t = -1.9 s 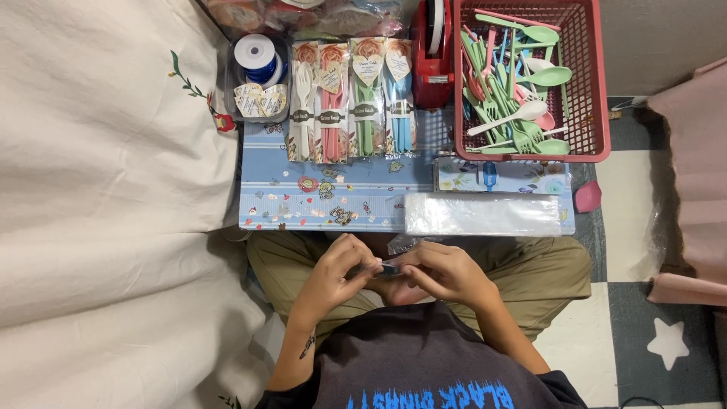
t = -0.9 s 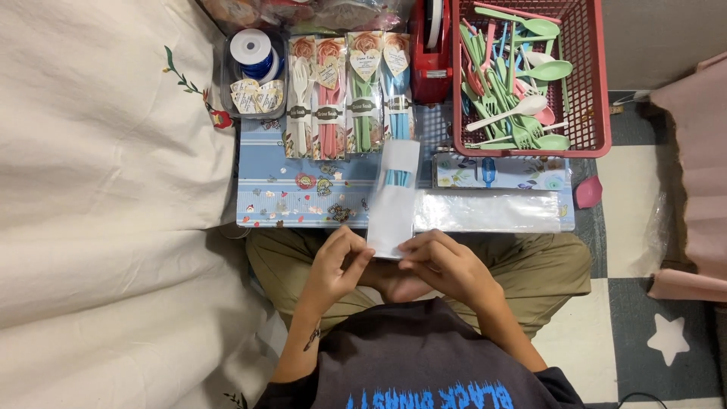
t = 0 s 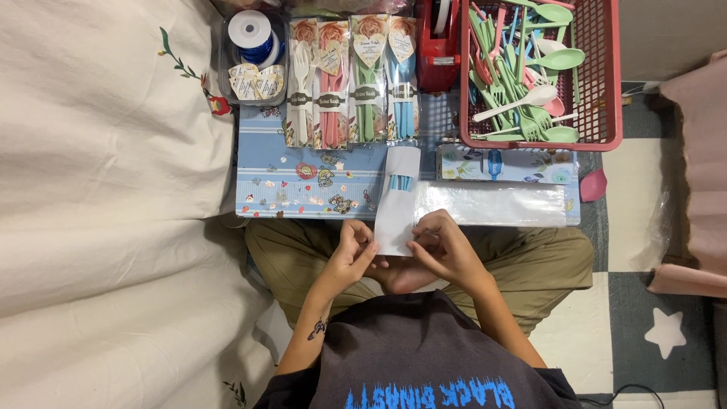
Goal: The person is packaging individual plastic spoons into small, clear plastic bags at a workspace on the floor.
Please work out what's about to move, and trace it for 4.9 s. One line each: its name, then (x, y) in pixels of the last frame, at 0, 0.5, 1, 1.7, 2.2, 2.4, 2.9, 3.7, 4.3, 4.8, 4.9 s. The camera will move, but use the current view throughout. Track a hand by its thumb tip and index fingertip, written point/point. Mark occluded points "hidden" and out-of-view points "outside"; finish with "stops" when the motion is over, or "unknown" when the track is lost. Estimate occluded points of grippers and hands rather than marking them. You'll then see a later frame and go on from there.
left hand: (377, 247)/(371, 238) (373, 243)/(391, 240) (372, 246)/(387, 246) (373, 249)/(387, 249) stops
right hand: (410, 245)/(415, 232) (415, 244)/(424, 244) (449, 77)/(457, 31) (465, 40)/(445, 23) (452, 33)/(453, 32) (452, 38)/(450, 37) (449, 48)/(449, 47) (444, 71)/(445, 75) (439, 67)/(445, 67) (443, 71)/(439, 65) (441, 84)/(436, 79)

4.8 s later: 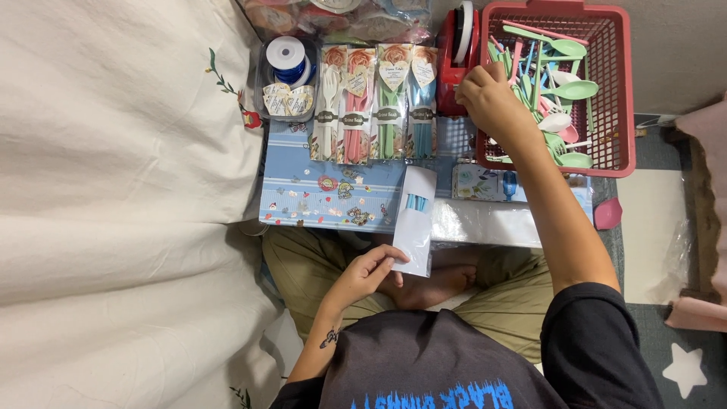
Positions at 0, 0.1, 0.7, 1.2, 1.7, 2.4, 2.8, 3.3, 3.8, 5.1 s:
piece of clear tape: hidden hidden (453, 188) (446, 199) (424, 224) hidden hidden hidden hidden hidden
left hand: (394, 261)/(407, 263) (394, 261)/(407, 263) (395, 262)/(411, 261) (398, 260)/(416, 259) (391, 248)/(403, 226) (390, 243)/(399, 217) (391, 245)/(400, 219) (388, 245)/(397, 219) (384, 247)/(390, 220) (361, 257)/(361, 221)
right hand: (464, 96)/(461, 90) (462, 107)/(457, 103) (465, 189)/(459, 174) (457, 205)/(455, 196) (456, 231)/(438, 200) (435, 250)/(408, 243) (434, 242)/(409, 246) (436, 237)/(408, 246) (453, 235)/(425, 223) (404, 233)/(404, 254)

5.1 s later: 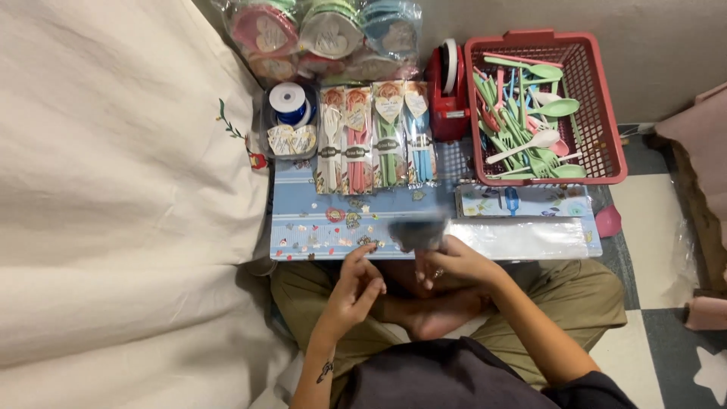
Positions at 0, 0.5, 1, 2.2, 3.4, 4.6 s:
blue cutlery set on a card in a clear sleeve: (418, 233) (427, 146) (429, 132) (433, 152) stops
left hand: (379, 281)/(375, 246) (407, 218)/(407, 187) (418, 199)/(428, 164) (425, 207)/(436, 179) (429, 255)/(448, 246) (453, 277)/(451, 246)
right hand: (417, 255)/(420, 276) (420, 193)/(428, 206) (426, 184)/(424, 166) unknown

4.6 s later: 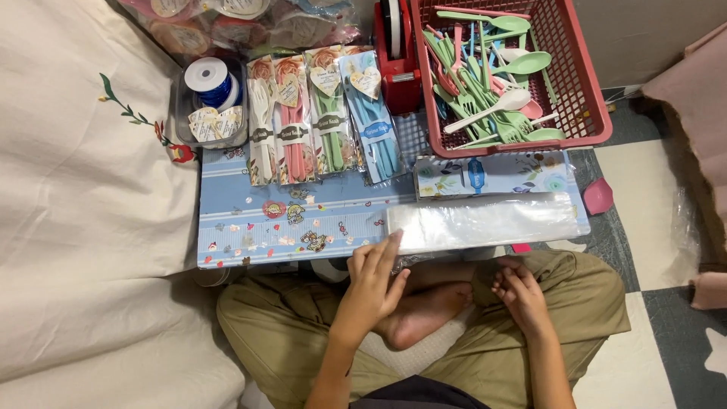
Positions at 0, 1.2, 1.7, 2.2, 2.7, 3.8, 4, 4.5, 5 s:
left hand: (408, 274)/(401, 236) (389, 250)/(384, 240) (388, 231)/(379, 215) (389, 227)/(375, 219) (389, 226)/(380, 215) (381, 218)/(379, 217) (385, 219)/(379, 220) (381, 221)/(375, 225) (365, 214)/(374, 205)

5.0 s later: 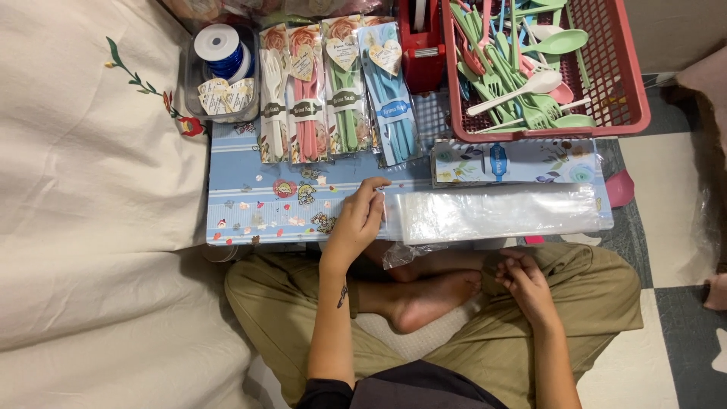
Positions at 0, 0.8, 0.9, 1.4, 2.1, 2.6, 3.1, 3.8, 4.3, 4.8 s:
small clear plastic bag: (471, 216) (429, 217) (396, 219) (213, 263) (323, 234) (388, 291) (387, 298) (384, 303) (418, 316) (400, 291)
left hand: (380, 198)/(389, 189) (344, 215)/(333, 179) (315, 225)/(301, 189) (171, 292)/(115, 244) (390, 229)/(390, 188) (439, 357)/(462, 344) (460, 390)/(459, 384) (401, 336)/(415, 312) (404, 317)/(409, 297) (420, 319)/(429, 289)
right hand: (510, 264)/(503, 251) (509, 262)/(501, 250) (509, 263)/(502, 250) (508, 264)/(500, 253) (510, 267)/(502, 256) (442, 297)/(403, 289) (425, 318)/(398, 282) (417, 309)/(407, 296) (451, 328)/(436, 310) (430, 324)/(419, 282)

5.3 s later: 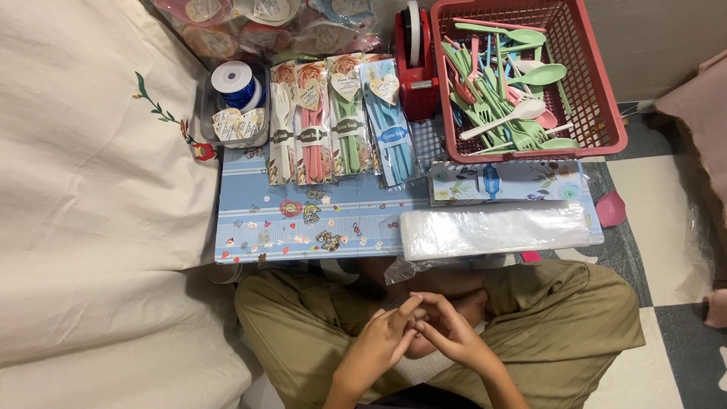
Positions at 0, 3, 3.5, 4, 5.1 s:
small clear plastic bag: (403, 304) (371, 298) (385, 275) (388, 272) (373, 180)
green plastic spoon: (535, 77) (535, 77) (535, 77) (535, 77) (554, 70)
left hand: (416, 335)/(423, 301) (385, 305)/(379, 312) (401, 283)/(389, 288) (403, 271)/(395, 286) (386, 185)/(379, 200)
right hand: (419, 324)/(411, 295) outside/(108, 18) unknown

